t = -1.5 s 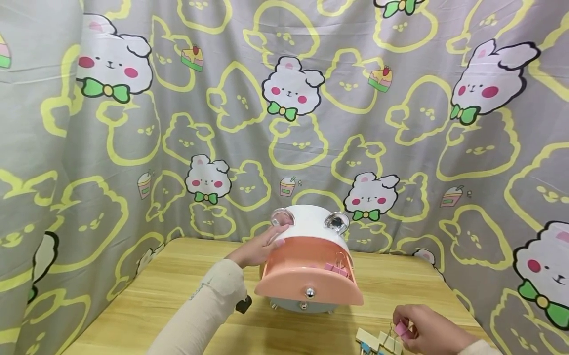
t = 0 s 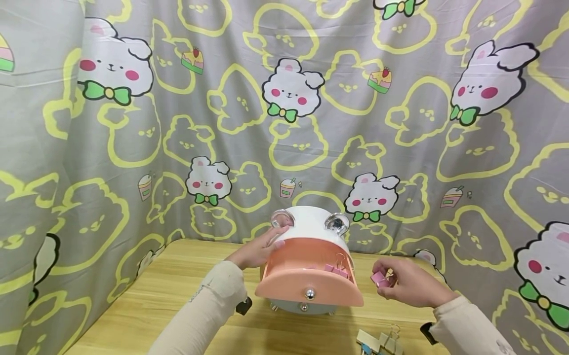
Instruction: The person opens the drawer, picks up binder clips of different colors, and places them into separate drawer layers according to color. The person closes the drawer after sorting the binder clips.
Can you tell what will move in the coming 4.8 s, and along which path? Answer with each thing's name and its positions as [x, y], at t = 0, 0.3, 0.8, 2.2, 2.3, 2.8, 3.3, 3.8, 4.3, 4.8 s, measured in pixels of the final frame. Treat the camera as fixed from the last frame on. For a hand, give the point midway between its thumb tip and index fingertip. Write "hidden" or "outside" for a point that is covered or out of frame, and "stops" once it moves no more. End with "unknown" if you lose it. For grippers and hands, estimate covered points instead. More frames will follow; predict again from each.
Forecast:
pink binder clip: [380, 280] [374, 273] [366, 266] [325, 253] [316, 264] [316, 264] [316, 264] [316, 264] hidden hidden
pink drawer with silver knob: [309, 281] [309, 281] [309, 281] [309, 281] [309, 281] [309, 281] [310, 280] [310, 279] [309, 269] [308, 259]
right hand: [378, 287] [373, 281] [364, 273] [321, 258] [321, 255] [344, 237] [348, 254] [348, 260] [345, 257] [345, 254]

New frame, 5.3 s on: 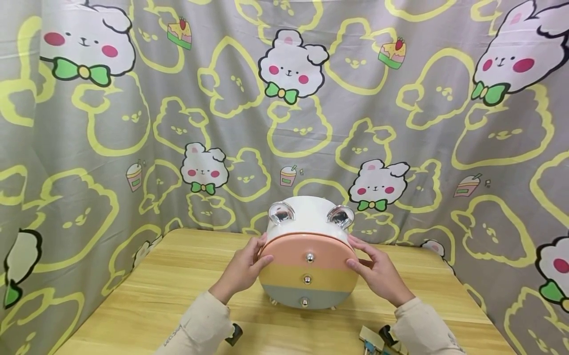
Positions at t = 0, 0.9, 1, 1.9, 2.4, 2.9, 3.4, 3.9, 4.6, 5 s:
yellow drawer with silver knob: [308, 278] [308, 278] [308, 278] [308, 278] [307, 278] [306, 278] [307, 280] [307, 283] [307, 290] [307, 295]
left hand: [270, 256] [268, 253] [269, 251] [287, 239] stops
right hand: [348, 251] [349, 252] [348, 251] [313, 289] [304, 292] [301, 293] [300, 295] [301, 300] [302, 314] [303, 323]

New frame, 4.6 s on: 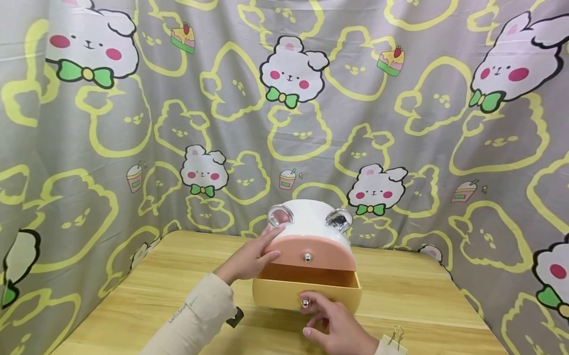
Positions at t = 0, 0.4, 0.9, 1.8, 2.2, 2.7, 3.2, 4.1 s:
yellow drawer with silver knob: [306, 292] [306, 297] [306, 302] [308, 307] stops
right hand: [301, 317] [302, 326] [301, 335] [304, 348] outside outside [341, 331] [373, 300]

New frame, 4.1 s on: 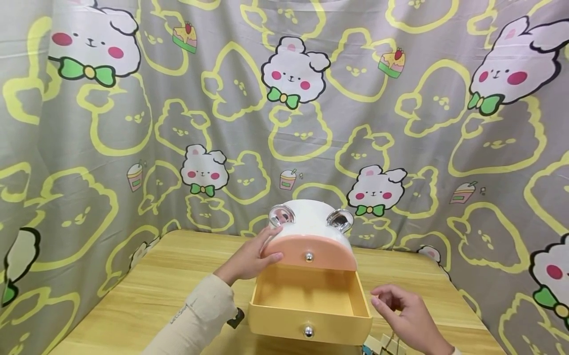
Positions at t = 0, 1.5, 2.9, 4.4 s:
right hand: [374, 300] [365, 336] [358, 345] [353, 345]

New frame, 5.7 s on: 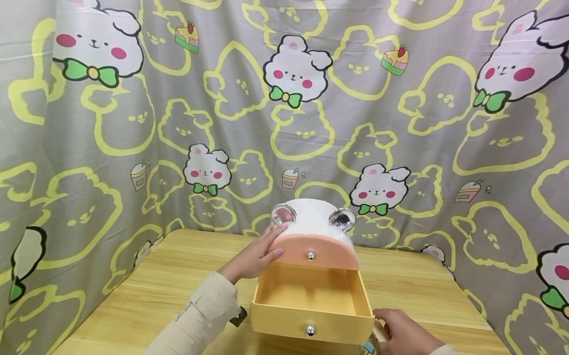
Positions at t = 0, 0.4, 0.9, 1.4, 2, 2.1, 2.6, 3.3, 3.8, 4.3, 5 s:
pale yellow binder clip: [380, 331] [383, 327] [386, 324] [388, 319] [393, 315] [393, 314] [393, 310] [394, 305] [394, 303] [397, 300] [399, 296]
right hand: [373, 339] [377, 333] [381, 329] [383, 323] [386, 317] [385, 316] [386, 312] [389, 307] [387, 305] [390, 302] [392, 298]

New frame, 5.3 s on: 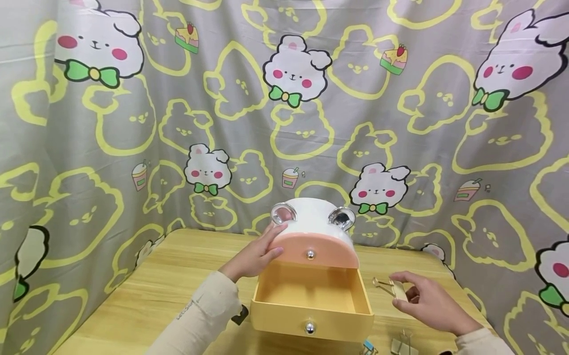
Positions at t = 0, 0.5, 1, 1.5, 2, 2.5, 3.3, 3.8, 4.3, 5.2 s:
pale yellow binder clip: [397, 291] [393, 287] [390, 282] [383, 277] [379, 275] [372, 274] [365, 274] [360, 276] [357, 278] [353, 281]
right hand: [390, 292] [387, 286] [382, 282] [376, 277] [372, 276] [366, 275] [357, 277] [352, 279] [351, 281] [347, 283]

